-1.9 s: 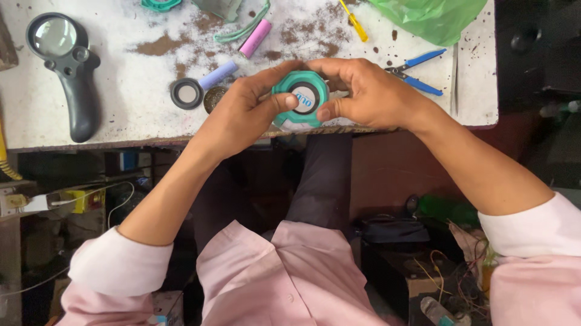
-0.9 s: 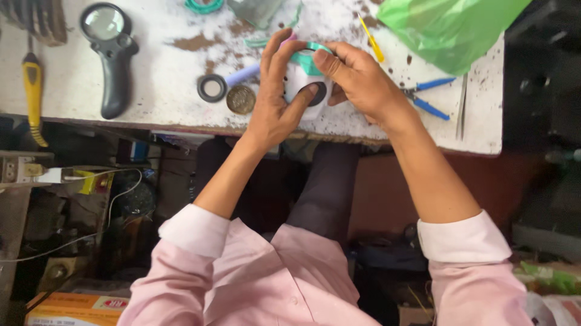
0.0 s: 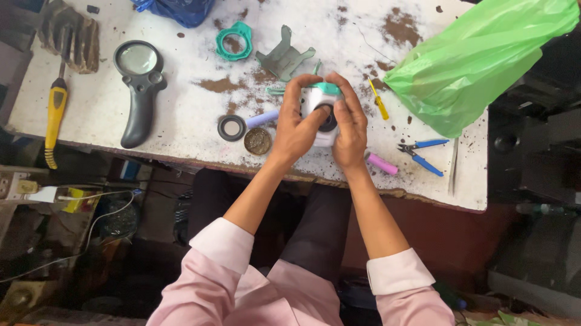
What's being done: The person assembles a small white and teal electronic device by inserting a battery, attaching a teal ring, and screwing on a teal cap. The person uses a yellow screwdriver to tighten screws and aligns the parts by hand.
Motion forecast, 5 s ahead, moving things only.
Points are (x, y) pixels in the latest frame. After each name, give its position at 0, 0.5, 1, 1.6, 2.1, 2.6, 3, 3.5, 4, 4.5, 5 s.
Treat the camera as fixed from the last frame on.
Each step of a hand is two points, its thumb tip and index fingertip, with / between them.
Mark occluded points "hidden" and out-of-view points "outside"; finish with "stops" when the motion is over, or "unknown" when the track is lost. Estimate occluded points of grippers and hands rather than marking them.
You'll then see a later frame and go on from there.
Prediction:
white and teal speaker: (322, 115) (321, 111) (320, 110) (322, 109) (324, 109) (322, 115) (324, 119) (325, 121) (323, 126) (325, 155) (333, 153)
left hand: (327, 108)/(320, 74) (329, 100)/(318, 68) (327, 95)/(321, 68) (327, 86)/(322, 67) (325, 88)/(321, 71) (324, 98)/(321, 80) (329, 105)/(327, 80) (329, 113)/(330, 85) (322, 124)/(328, 98) (332, 173)/(315, 131) (320, 148)/(325, 120)
right hand: (340, 102)/(334, 77) (337, 95)/(330, 74) (333, 90)/(327, 72) (333, 86)/(327, 72) (333, 88)/(326, 78) (334, 95)/(328, 86) (336, 102)/(333, 87) (337, 110)/(338, 88) (335, 118)/(337, 102) (349, 149)/(336, 123) (342, 171)/(350, 120)

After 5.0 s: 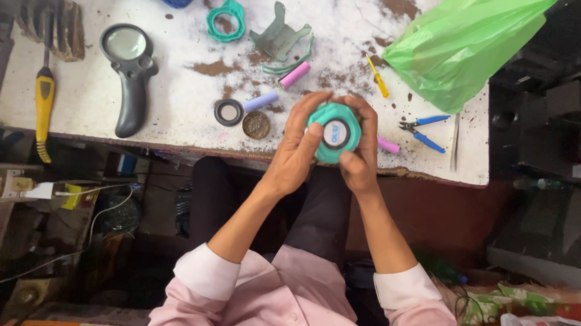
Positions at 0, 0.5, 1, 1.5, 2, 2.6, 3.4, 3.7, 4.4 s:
white and teal speaker: (333, 134) (321, 138) (320, 147) (317, 152) (314, 155) (315, 149) (325, 122) (326, 113) (327, 84)
left hand: (320, 129)/(324, 101) (318, 171)/(315, 106) (317, 179)/(314, 113) (316, 192)/(324, 137) (315, 193)/(322, 142) (313, 191)/(318, 129) (317, 112)/(318, 90) (316, 86)/(332, 73) (316, 17)/(322, 37)
right hand: (343, 151)/(350, 99) (321, 172)/(330, 107) (325, 183)/(329, 111) (318, 193)/(327, 123) (311, 186)/(330, 126) (324, 188)/(329, 118) (330, 107)/(327, 101) (340, 75)/(327, 68) (357, 52)/(331, 37)

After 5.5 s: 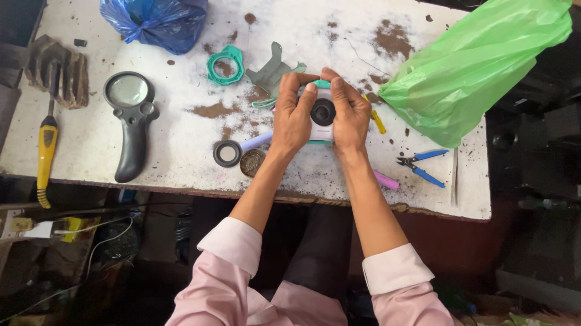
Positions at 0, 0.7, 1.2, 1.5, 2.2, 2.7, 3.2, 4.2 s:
white and teal speaker: (321, 112) (334, 137) (298, 192) (285, 182) (208, 216) (195, 193) (212, 178) (221, 146)
teal plastic ring cap: (225, 66) (225, 66) (225, 66) (225, 66) (235, 66) (316, 124) stops
black-rimmed round disc with logo: (227, 153) (227, 153) (227, 153) (227, 153) (227, 153) (227, 153) (238, 140) (244, 131)
left hand: (315, 82)/(318, 76) (329, 132)/(318, 103) (285, 198)/(280, 164) (274, 199)/(266, 161) (200, 258)/(207, 197) (218, 227)/(191, 180) (214, 197)/(215, 157) (240, 171)/(201, 124)
right hand: (336, 77)/(324, 73) (346, 130)/(345, 105) (288, 193)/(288, 154) (326, 129)/(294, 135) (230, 77)/(235, 68) (301, 142)/(312, 120) (248, 135)/(244, 118) (272, 119)/(268, 111)

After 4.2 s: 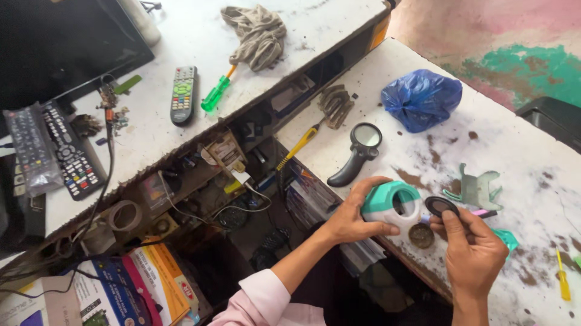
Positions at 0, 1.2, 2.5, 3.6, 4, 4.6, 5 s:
black-rimmed round disc with logo: (441, 208) (391, 247) (372, 206) (448, 247) (429, 232) (413, 200) (401, 201)
left hand: (395, 233)/(388, 181) (390, 228)/(389, 177) (390, 220)/(394, 178) (396, 234)/(390, 181) (393, 232)/(387, 181) (390, 237)/(384, 181) (391, 237)/(385, 181)
right hand: (448, 213)/(447, 205) (423, 254)/(428, 244) (391, 199)/(379, 188) (457, 248)/(458, 244) (439, 238)/(440, 227) (411, 217)/(417, 213) (407, 224)/(403, 212)

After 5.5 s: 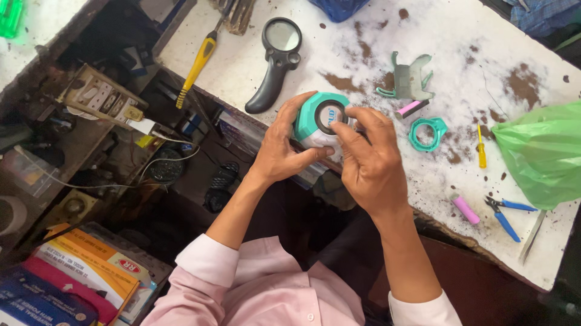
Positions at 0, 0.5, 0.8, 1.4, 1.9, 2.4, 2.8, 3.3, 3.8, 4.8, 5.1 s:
teal plastic ring cap: (427, 134) (421, 133) (421, 131) (378, 91) (333, 112) (332, 118) (330, 117) (333, 116) (335, 117) stops
black-rimmed round disc with logo: (330, 116) (315, 115) (320, 113) (331, 114) (337, 117) (339, 120) (332, 117) (334, 115) (341, 118) (338, 119) (337, 120)
right hand: (340, 139)/(333, 125) (423, 145)/(450, 132) (412, 133)/(440, 122) (382, 93)/(395, 84) (358, 121)/(338, 97) (354, 136)/(339, 106) (315, 142)/(335, 100) (321, 140)/(328, 93) (329, 143)/(337, 95) (345, 143)/(354, 98) (351, 138)/(350, 100)

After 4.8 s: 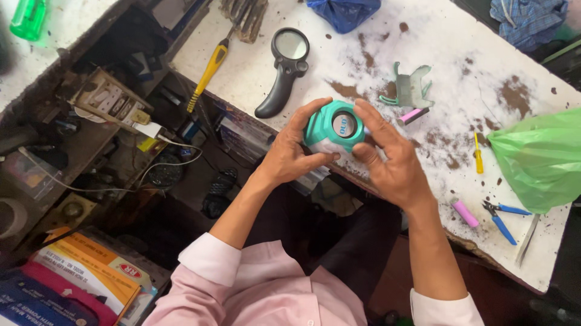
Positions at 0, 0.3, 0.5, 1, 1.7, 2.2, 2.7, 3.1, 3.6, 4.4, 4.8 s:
white and teal speaker: (331, 130) (333, 130) (333, 130) (330, 128) (329, 128) (343, 117) (339, 123) (332, 126) (326, 113) (326, 93) (330, 91)
teal plastic ring cap: (342, 124) (342, 126) (341, 127) (338, 124) (332, 127) (347, 115) (343, 122) (336, 124) (328, 98) (330, 65) (335, 63)
black-rimmed round disc with logo: (343, 125) (342, 126) (341, 126) (338, 123) (333, 127) (349, 113) (344, 121) (337, 124) (330, 95) hidden hidden
left hand: (336, 160)/(327, 100) (335, 160)/(327, 101) (334, 160)/(325, 100) (334, 160)/(323, 96) (331, 132)/(326, 102) (350, 118)/(347, 92) (342, 120)/(340, 93) (339, 142)/(331, 97) (328, 110)/(327, 81) (325, 42)/(333, 41) (327, 48)/(334, 43)
right hand: (351, 148)/(359, 105) (355, 143)/(354, 107) (354, 143)/(355, 108) (352, 140)/(350, 105) (346, 143)/(348, 110) (362, 132)/(362, 100) (352, 138)/(352, 99) (348, 143)/(346, 102) (345, 112)/(342, 75) (347, 58)/(332, 44) (359, 63)/(335, 52)

